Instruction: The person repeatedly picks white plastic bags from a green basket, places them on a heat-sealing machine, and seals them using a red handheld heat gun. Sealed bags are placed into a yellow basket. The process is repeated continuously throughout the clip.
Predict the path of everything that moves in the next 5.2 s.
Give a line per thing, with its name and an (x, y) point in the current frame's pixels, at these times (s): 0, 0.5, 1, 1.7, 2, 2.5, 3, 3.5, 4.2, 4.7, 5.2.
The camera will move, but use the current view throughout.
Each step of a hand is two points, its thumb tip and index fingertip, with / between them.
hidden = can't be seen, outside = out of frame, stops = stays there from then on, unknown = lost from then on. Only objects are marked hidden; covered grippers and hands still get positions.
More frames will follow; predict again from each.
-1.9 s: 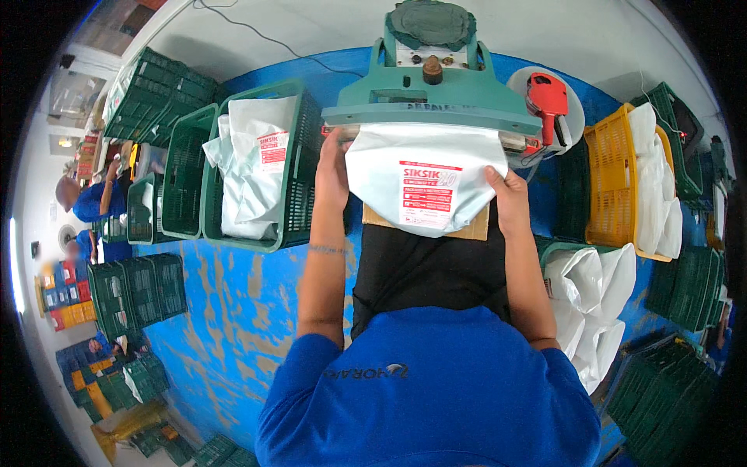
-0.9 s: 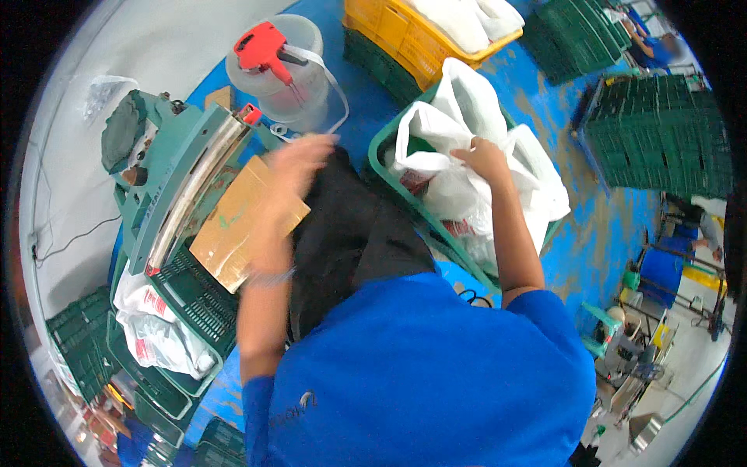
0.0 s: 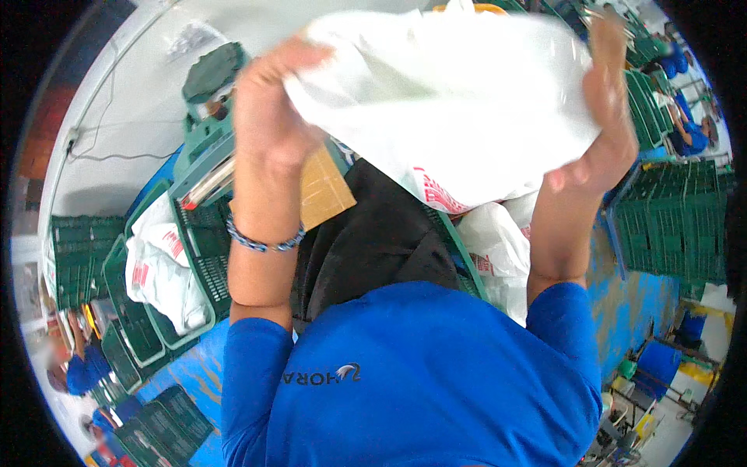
white plastic bag with red print: (449, 105) (265, 155) (248, 153) (243, 174) (240, 172) (264, 153) (274, 164) (292, 187) (296, 190) (298, 184) (296, 197)
left hand: (320, 48)/(341, 29) (156, 167)/(164, 162) (155, 200)/(148, 194) (150, 197)/(149, 184) (144, 200)/(147, 189) (194, 210)/(192, 201) (214, 207)/(217, 213) (233, 216)/(238, 213) (226, 194)/(229, 197) (219, 181)/(221, 180) (232, 209)/(239, 205)
right hand: (592, 96)/(579, 31) (333, 58)/(318, 69) (309, 67)/(314, 53) (282, 69)/(276, 56) (298, 74)/(298, 49) (311, 113)/(313, 110) (310, 137)/(313, 143) (326, 156)/(323, 158) (315, 130)/(319, 133) (314, 116)/(328, 114) (333, 131)/(339, 133)

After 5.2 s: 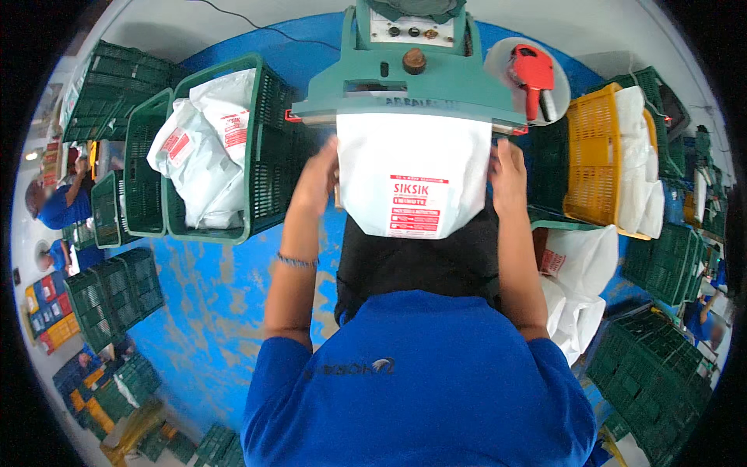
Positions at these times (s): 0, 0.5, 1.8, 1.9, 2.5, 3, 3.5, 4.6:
white plastic bag with red print: (413, 173) (404, 180) (415, 172) (414, 174) (434, 176) (431, 172) (430, 171) (408, 170)
red handheld label gun: (531, 71) (531, 71) (542, 219) (556, 208) (537, 71) stops
left hand: (344, 148)/(351, 147) (336, 123)/(338, 119) (355, 153)/(353, 146) (355, 155)/(353, 147) (366, 170)/(367, 166) (402, 208)/(384, 178) (403, 209)/(382, 181) (396, 206)/(381, 185)
right hand: (496, 146)/(495, 148) (531, 119)/(524, 127) (531, 265)/(538, 248) (541, 254)/(548, 237) (559, 117)/(559, 110) (435, 210)/(444, 183) (433, 214)/(440, 187) (428, 216)/(443, 176)

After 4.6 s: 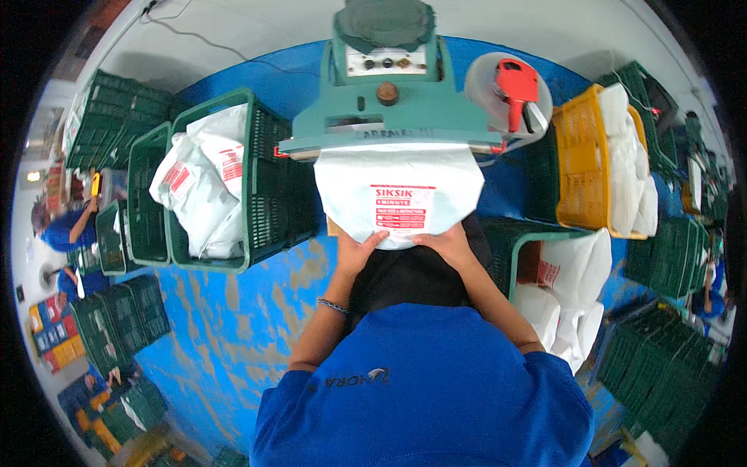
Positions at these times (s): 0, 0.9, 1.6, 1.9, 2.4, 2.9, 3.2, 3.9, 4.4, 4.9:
white plastic bag with red print: (399, 195) (390, 167) (390, 178) (386, 181) (291, 163) (199, 176) stops
white plastic bag with red print: (572, 266) (572, 266) (572, 266) (572, 266) (572, 266) (575, 257) (590, 282) (488, 177) (407, 209) (394, 177)
left hand: (384, 232)/(370, 213) (385, 227)/(369, 205) (305, 139)/(313, 130) (305, 173)/(324, 162) (227, 216)/(211, 197) (125, 192)/(121, 177) (289, 229)/(299, 223) (456, 183)/(454, 166) (228, 157)/(229, 145) (269, 137)/(263, 135)
right hand: (414, 240)/(428, 200) (473, 137)/(462, 127) (466, 182)/(457, 170) (458, 164)/(448, 162) (491, 230)/(490, 206) (578, 239)/(577, 243) (619, 281)/(625, 274) (575, 226)/(575, 206) (581, 166)/(574, 153) (477, 176)/(484, 135)

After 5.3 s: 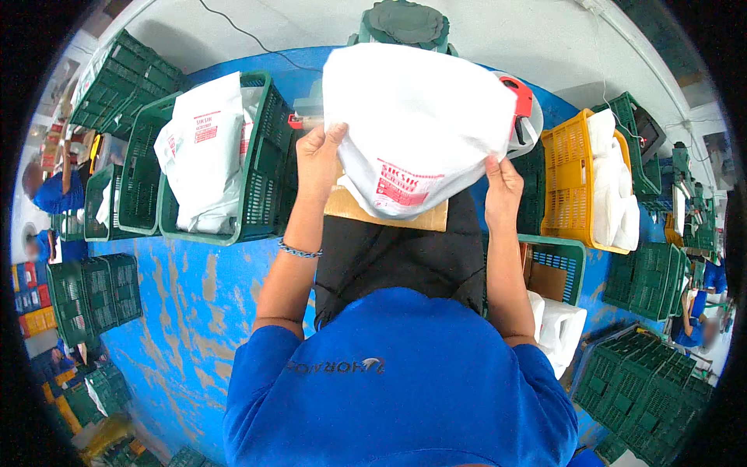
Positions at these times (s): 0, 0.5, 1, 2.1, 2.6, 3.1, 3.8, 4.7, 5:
white plastic bag with red print: (414, 128) (394, 169) (402, 156) (394, 183) (394, 179) (393, 175) (394, 166) (394, 172) (395, 174)
red handheld label gun: (518, 99) (518, 99) (518, 99) (518, 99) (518, 99) (518, 99) (541, 206) (520, 120) (512, 106)
left hand: (339, 123)/(345, 123) (341, 158)/(339, 153) (338, 113)/(340, 112) (330, 125)/(332, 124) (333, 168)/(334, 163) (331, 148)/(326, 145) (332, 125)/(332, 131) (330, 139)/(331, 143) (331, 147)/(330, 150)
right hand: (489, 151)/(481, 148) (450, 167)/(447, 176) (467, 130)/(461, 127) (455, 135)/(453, 142) (464, 173)/(464, 179) (512, 121)/(528, 123) (503, 239)/(509, 230) (516, 146)/(537, 142) (530, 130)/(542, 130)

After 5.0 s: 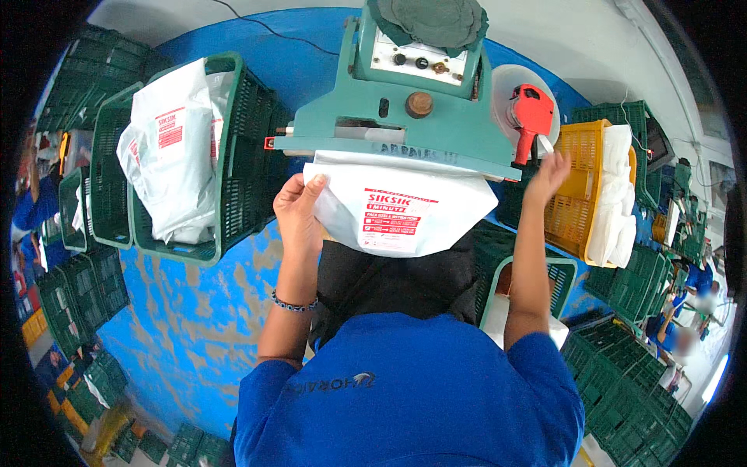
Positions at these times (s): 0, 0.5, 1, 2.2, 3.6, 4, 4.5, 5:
white plastic bag with red print: (397, 208) (396, 196) (393, 194) (388, 196) (381, 186) (384, 189) (389, 194) (388, 195)
left hand: (319, 178)/(319, 180) (358, 239)/(337, 198) (375, 242)/(355, 214) (373, 242)/(363, 216) (373, 239)/(356, 209) (374, 245)/(350, 212) (289, 161)/(295, 140) (285, 151)/(298, 136)
right hand: (551, 153)/(562, 151) (411, 244)/(425, 214) (409, 244)/(419, 219) (407, 245)/(420, 218) (484, 181)/(487, 159) (491, 165)/(479, 154) (466, 202)/(462, 186) (471, 197)/(455, 184)

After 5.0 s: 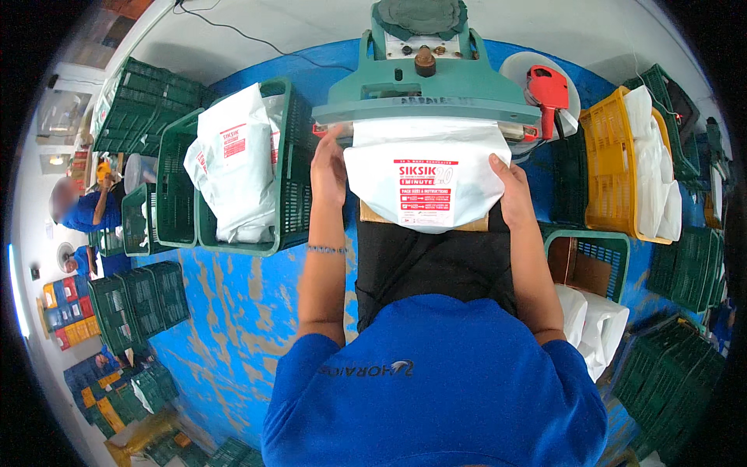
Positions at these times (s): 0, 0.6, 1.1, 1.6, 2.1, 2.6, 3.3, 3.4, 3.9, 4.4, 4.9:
white plastic bag with red print: (426, 176) (424, 172) (428, 173) (427, 176) (432, 177) (237, 171) (257, 182) stops
white plastic bag with red print: (571, 313) (571, 313) (571, 313) (571, 313) (571, 313) (571, 313) (557, 325) (558, 324) (588, 348) (643, 376) (447, 216)
left hand: (331, 142)/(342, 131) (342, 143)/(373, 136) (348, 153)/(372, 141) (362, 149)/(386, 139) (372, 194)/(381, 193) (207, 168)/(212, 165) (561, 321)/(564, 319) (558, 316)/(560, 314) (580, 303)/(581, 308) (627, 308)/(639, 280) (289, 155)/(271, 152)
right hand: (493, 158)/(481, 155) (514, 122)/(492, 117) (523, 122)/(492, 114) (500, 130)/(476, 118) (490, 158)/(475, 136) (536, 235)/(527, 219) (545, 328)/(549, 327) (545, 331)/(549, 329) (600, 369)/(602, 369) (692, 348)/(702, 362) (556, 157)/(585, 143)

